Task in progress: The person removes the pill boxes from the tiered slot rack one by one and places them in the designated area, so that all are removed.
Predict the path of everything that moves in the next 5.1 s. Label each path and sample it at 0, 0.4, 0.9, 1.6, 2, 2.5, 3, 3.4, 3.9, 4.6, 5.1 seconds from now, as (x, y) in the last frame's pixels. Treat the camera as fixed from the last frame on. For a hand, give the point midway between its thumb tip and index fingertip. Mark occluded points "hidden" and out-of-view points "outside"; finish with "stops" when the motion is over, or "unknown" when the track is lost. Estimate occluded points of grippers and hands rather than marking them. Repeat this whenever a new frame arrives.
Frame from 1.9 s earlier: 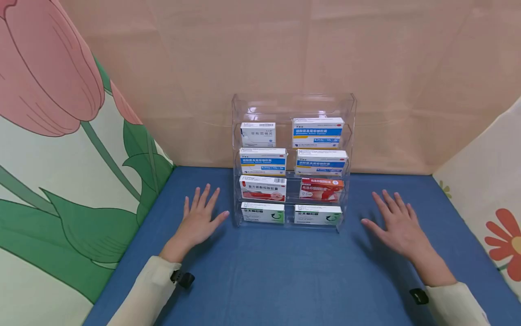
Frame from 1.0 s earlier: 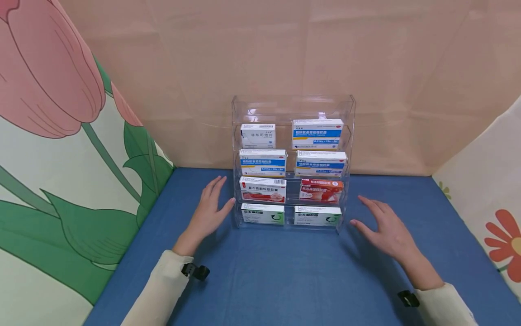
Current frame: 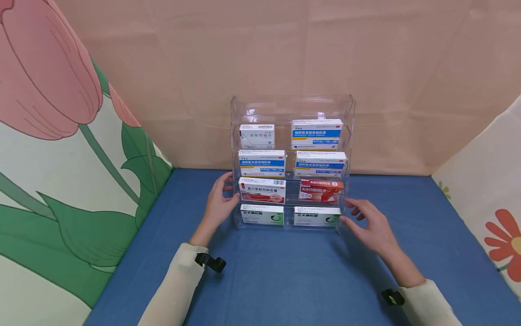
white and green pill box: (317, 216) (317, 216) (317, 217) (317, 218) (318, 216) (319, 212) (319, 219) (319, 232) (320, 242) (320, 252) (319, 252)
right hand: (339, 211) (335, 211) (327, 213) (322, 215) (323, 215) (327, 213) (328, 219) (325, 228) (326, 234) (323, 241) (322, 241)

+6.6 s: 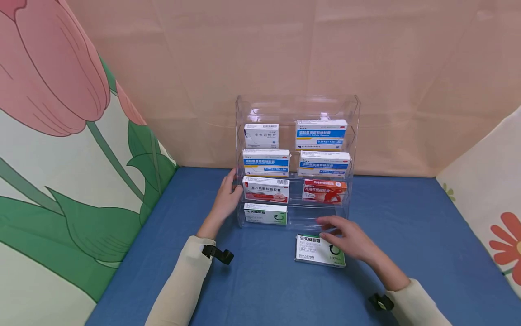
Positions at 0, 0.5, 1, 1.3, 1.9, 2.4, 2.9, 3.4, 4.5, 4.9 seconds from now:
white and green pill box: (265, 214) (265, 214) (265, 214) (265, 214) (265, 214) (263, 215) (262, 217) (264, 212) (266, 224) (265, 233)
right hand: (314, 229) (303, 223) (292, 216) (286, 214) (281, 212) (275, 214) (269, 216) (272, 210) (274, 218) (273, 226)

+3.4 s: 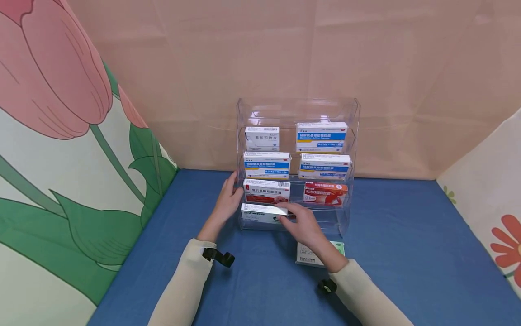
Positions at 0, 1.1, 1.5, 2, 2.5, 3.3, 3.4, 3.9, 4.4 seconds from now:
white and green pill box: (265, 214) (267, 226) (266, 235) (263, 249) stops
right hand: (273, 212) (275, 221) (274, 228) (270, 240) (270, 239) (280, 228) (282, 225) (295, 212) (318, 195)

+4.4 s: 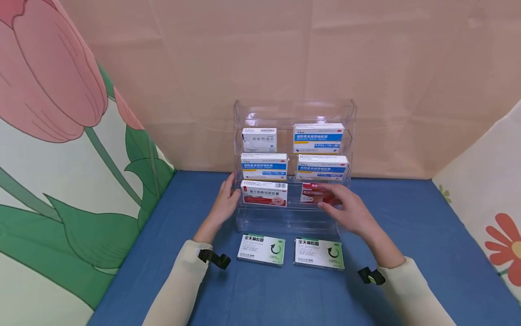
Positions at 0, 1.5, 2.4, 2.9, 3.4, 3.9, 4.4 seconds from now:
red pill box: (322, 195) (323, 197) (322, 191) (322, 188) (324, 188) (323, 199) (323, 213)
right hand: (316, 196) (322, 193) (324, 188) (324, 187) (331, 187) (328, 197) (327, 210)

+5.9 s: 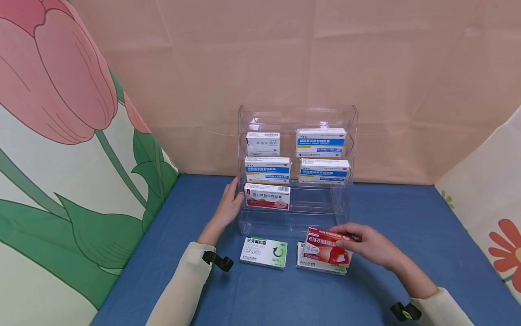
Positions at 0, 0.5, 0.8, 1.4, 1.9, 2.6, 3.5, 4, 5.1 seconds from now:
red pill box: (328, 247) (328, 256) (327, 265) (326, 276) (323, 286) (323, 293) (321, 289) stops
right hand: (329, 237) (327, 244) (326, 251) (325, 262) (322, 271) (321, 278) (323, 268) (315, 244) (298, 209)

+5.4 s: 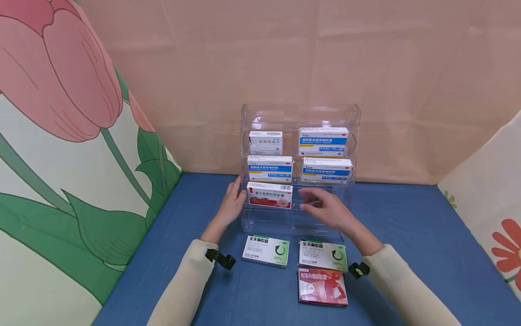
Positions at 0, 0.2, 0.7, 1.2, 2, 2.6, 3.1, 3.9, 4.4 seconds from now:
white and red pill box: (269, 196) (269, 196) (269, 196) (269, 196) (270, 195) (269, 194) (272, 187) (277, 195) (280, 206)
right hand: (296, 200) (294, 195) (290, 192) (286, 190) (282, 192) (282, 191) (285, 184) (293, 189) (294, 200)

